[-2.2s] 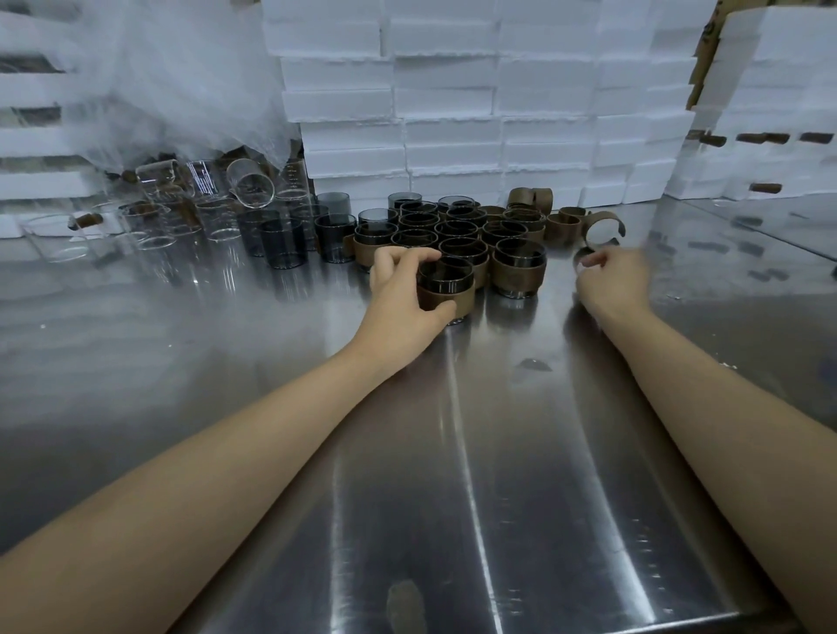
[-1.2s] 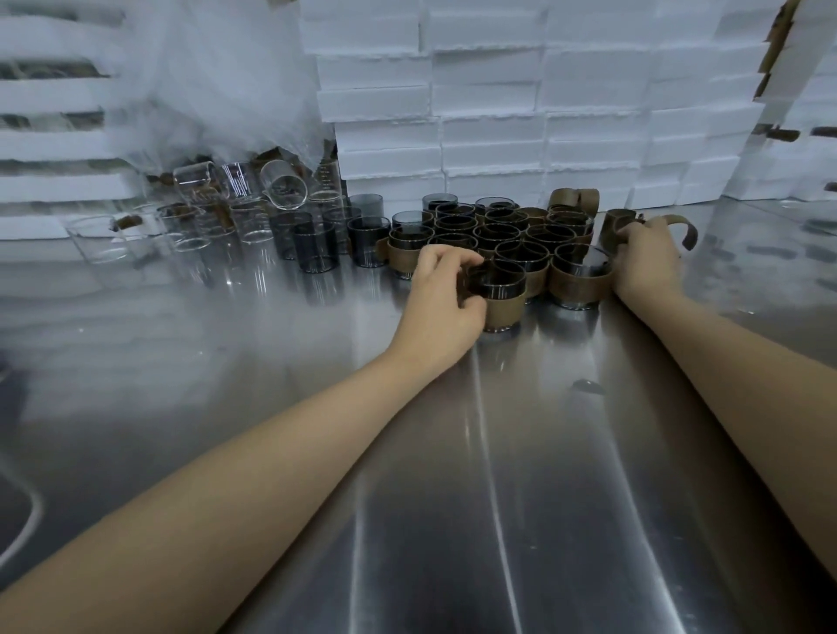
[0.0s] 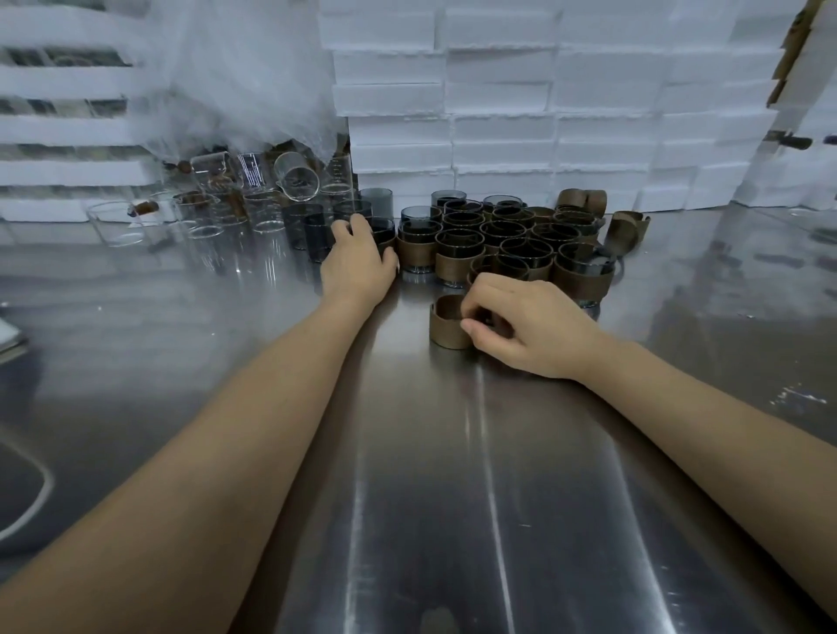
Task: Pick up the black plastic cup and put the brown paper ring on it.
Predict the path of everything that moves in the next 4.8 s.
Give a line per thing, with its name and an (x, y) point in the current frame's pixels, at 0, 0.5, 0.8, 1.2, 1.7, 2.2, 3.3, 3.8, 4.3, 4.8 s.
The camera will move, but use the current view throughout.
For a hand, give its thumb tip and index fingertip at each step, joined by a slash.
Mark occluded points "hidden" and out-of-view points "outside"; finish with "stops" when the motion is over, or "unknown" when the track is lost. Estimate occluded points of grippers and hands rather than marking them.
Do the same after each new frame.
black translucent plastic cup: (323, 237) (322, 235) (323, 240) (344, 248) (513, 234) (507, 254) (495, 287) (487, 273) (507, 248) (491, 265)
left hand: (385, 244)/(362, 232) (336, 248)/(323, 216) (338, 238)/(320, 236) (337, 250)/(333, 254) (496, 269)/(485, 199) (514, 290)/(492, 215) (487, 252)/(464, 254) (525, 292)/(471, 239) (497, 270)/(484, 222) (525, 259)/(479, 187)
right hand: (465, 322)/(468, 319) (474, 322)/(471, 319) (466, 323)/(459, 309) (476, 313)/(458, 305) (478, 278)/(525, 183) (483, 291)/(500, 215) (490, 298)/(474, 236) (483, 303)/(466, 235) (472, 289)/(491, 216) (492, 236)/(458, 250)

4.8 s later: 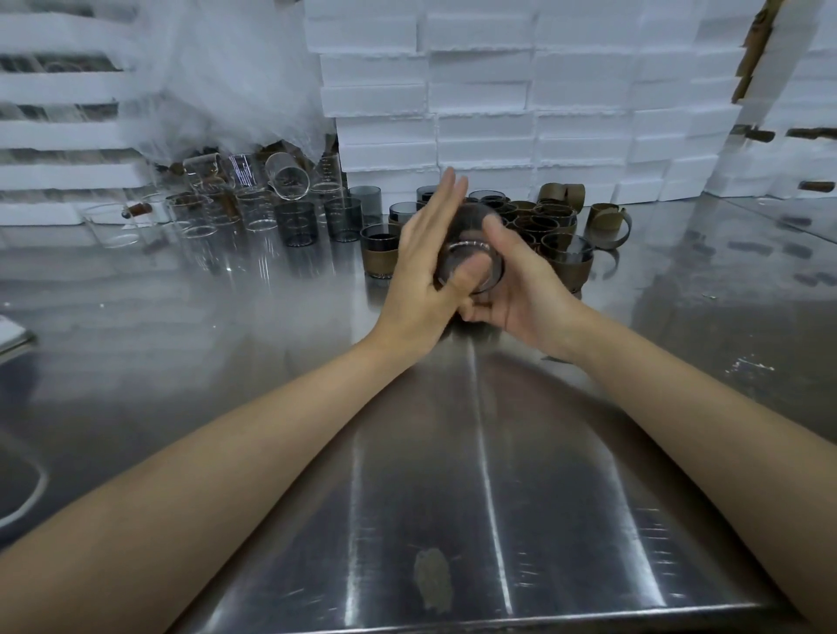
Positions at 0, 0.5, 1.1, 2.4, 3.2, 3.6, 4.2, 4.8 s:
black translucent plastic cup: (471, 251) (470, 275) (463, 279) (474, 278) (473, 261) (470, 270) (437, 236) (462, 253)
left hand: (501, 245)/(460, 181) (481, 249)/(488, 235) (491, 259)/(483, 250) (436, 222)/(475, 234) (510, 265)/(462, 181) (485, 243)/(451, 199) (472, 237)/(407, 200) (441, 225)/(427, 204)
right hand: (472, 226)/(443, 240) (477, 226)/(439, 301) (479, 242)/(444, 299) (453, 268)/(442, 296) (449, 301)/(477, 257) (461, 292)/(452, 234) (472, 283)/(460, 200) (436, 310)/(435, 246)

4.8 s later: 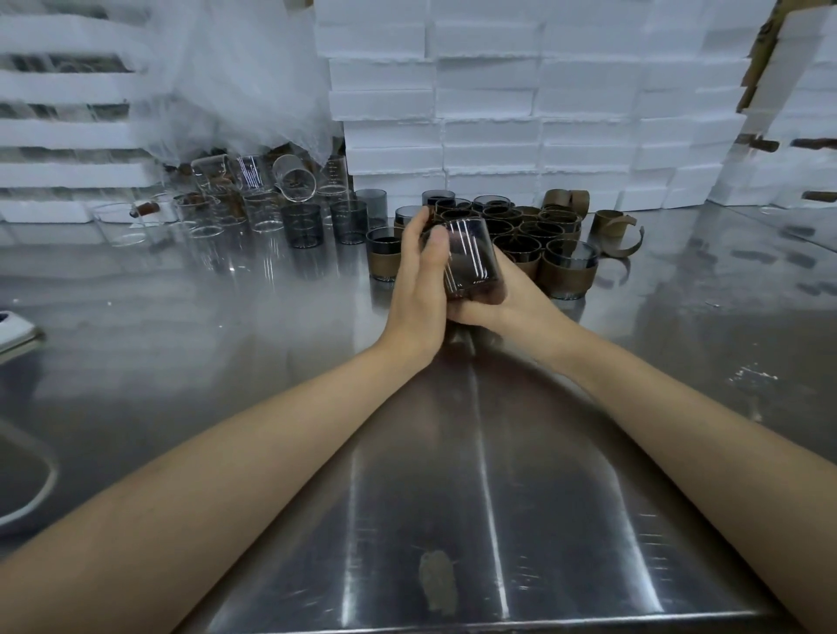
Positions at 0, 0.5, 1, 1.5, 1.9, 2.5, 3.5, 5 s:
brown paper ring: hidden hidden hidden hidden (441, 300) (415, 240) (472, 272) (488, 260)
black translucent plastic cup: (468, 258) (487, 265) (467, 250) (468, 250) (497, 231) (479, 241) (476, 261) (489, 251)
left hand: (449, 230)/(434, 208) (476, 242)/(494, 220) (499, 252)/(475, 202) (426, 234)/(456, 229) (423, 270)/(431, 264) (450, 249)/(400, 215) (491, 289)/(479, 221) (466, 263)/(452, 223)
right hand: (442, 314)/(442, 250) (449, 281)/(477, 254) (447, 293)/(489, 255) (430, 293)/(453, 242) (514, 200)/(471, 224) (488, 229)/(482, 240) (493, 252)/(478, 228) (506, 245)/(494, 219)

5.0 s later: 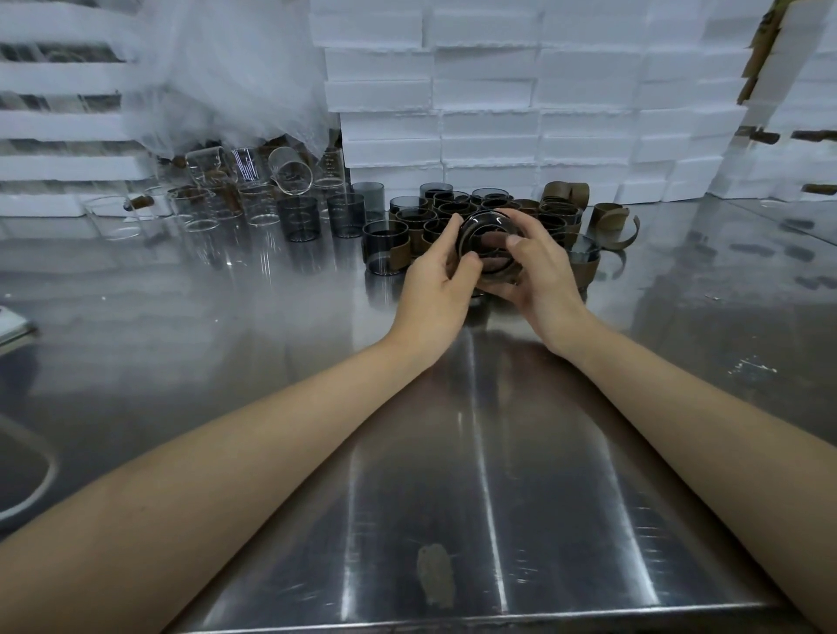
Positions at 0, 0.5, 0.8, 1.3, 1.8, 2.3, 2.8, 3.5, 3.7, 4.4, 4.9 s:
brown paper ring: (487, 252) (489, 252) (485, 253) (485, 252) (487, 260) (481, 256) (464, 259) (473, 226) (478, 242) (471, 247) (466, 231)
black translucent plastic cup: (488, 243) (491, 244) (487, 245) (487, 244) (489, 244) (482, 238) (465, 241) (490, 229) (481, 235) (471, 249) (465, 249)
left hand: (465, 256)/(450, 216) (459, 251)/(468, 213) (446, 249)/(459, 216) (452, 244)/(459, 216) (480, 228)/(489, 237) (460, 222)/(486, 233) (431, 211)/(473, 231) (477, 245)/(483, 241) (449, 223)/(459, 218) (426, 228)/(452, 221) (481, 277)/(454, 208)
right hand: (505, 238)/(493, 211) (510, 236)/(497, 215) (500, 235)/(496, 216) (496, 241)/(493, 213) (508, 215)/(477, 220) (520, 207)/(464, 223) (492, 223)/(458, 226) (500, 222)/(477, 230) (485, 246)/(491, 233) (503, 236)/(481, 221) (489, 265)/(484, 209)

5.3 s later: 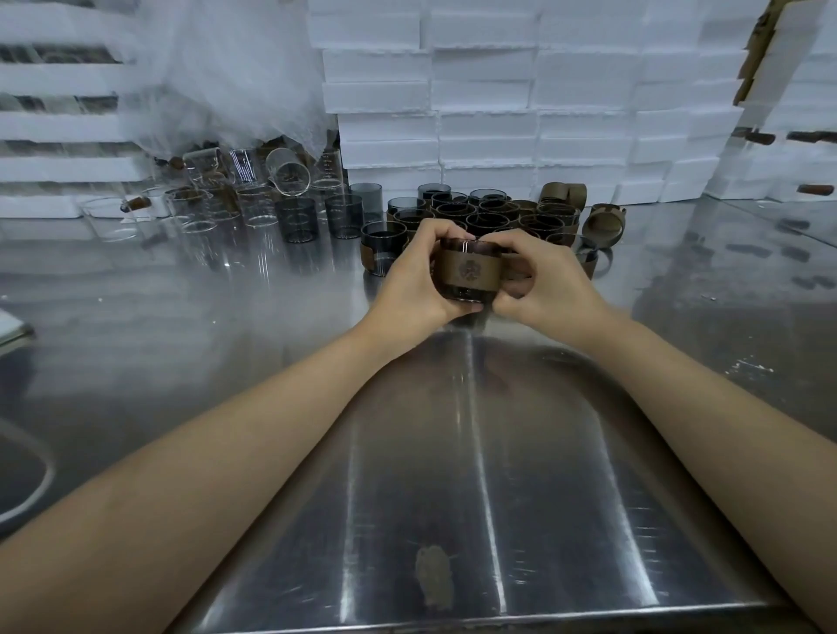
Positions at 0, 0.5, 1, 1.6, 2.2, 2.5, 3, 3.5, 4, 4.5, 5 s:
brown paper ring: (468, 271) (468, 271) (464, 263) (466, 267) (466, 271) (465, 268) (463, 273) (414, 260) (416, 269) (409, 267) (409, 267)
black translucent plastic cup: (468, 269) (468, 271) (463, 263) (464, 266) (464, 268) (464, 266) (463, 271) (412, 254) stops
left hand: (485, 309)/(467, 243) (484, 306)/(466, 248) (480, 297)/(449, 243) (477, 299)/(445, 248) (470, 300)/(447, 253) (479, 297)/(446, 248) (485, 301)/(465, 232) (433, 262)/(399, 218) (409, 278)/(383, 219) (334, 265)/(321, 250) (339, 240)/(346, 187)
right hand: (499, 296)/(475, 247) (489, 298)/(473, 247) (465, 301)/(472, 228) (469, 299)/(480, 246) (467, 300)/(481, 251) (467, 299)/(482, 238) (481, 294)/(463, 236) (477, 297)/(455, 238) (476, 311)/(447, 285) (460, 321)/(433, 301) (450, 315)/(426, 294)

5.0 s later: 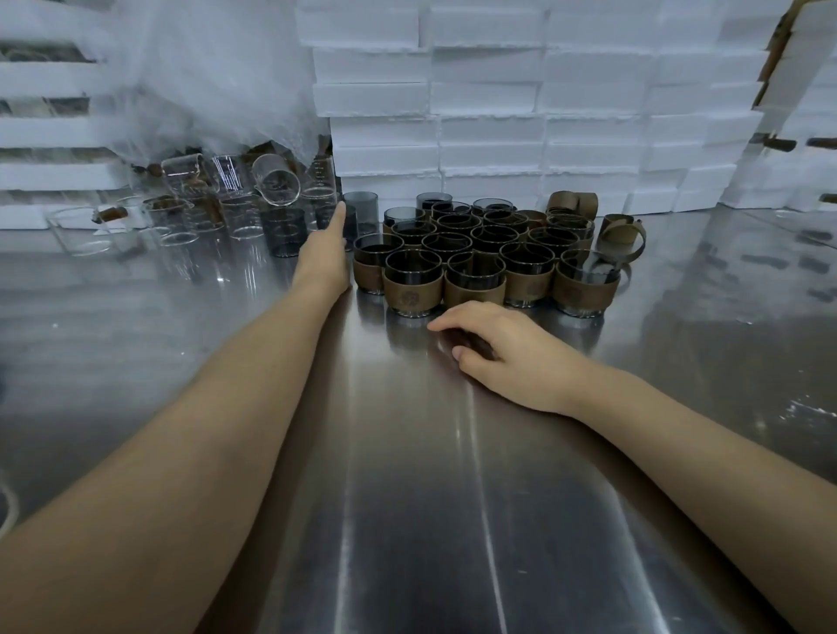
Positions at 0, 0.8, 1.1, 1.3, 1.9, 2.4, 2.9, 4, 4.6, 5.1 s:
black translucent plastic cup: (335, 224) (318, 247) (365, 176) (515, 236) (527, 251) (511, 287) (507, 297) (480, 318) (513, 288) (500, 286)
left hand: (331, 255)/(338, 197) (313, 266)/(317, 251) (362, 228)/(368, 217) (461, 288)/(491, 270) (505, 281)/(470, 211) (501, 280)/(496, 274) (479, 313)/(497, 270) (505, 313)/(468, 271) (481, 287)/(487, 256) (504, 293)/(477, 226)
right hand: (455, 345)/(426, 319) (464, 348)/(435, 322) (480, 320)/(463, 273) (477, 301)/(535, 191) (482, 288)/(518, 215) (470, 314)/(504, 267) (470, 336)/(479, 262) (481, 335)/(452, 251) (468, 327)/(471, 274) (489, 264)/(456, 280)

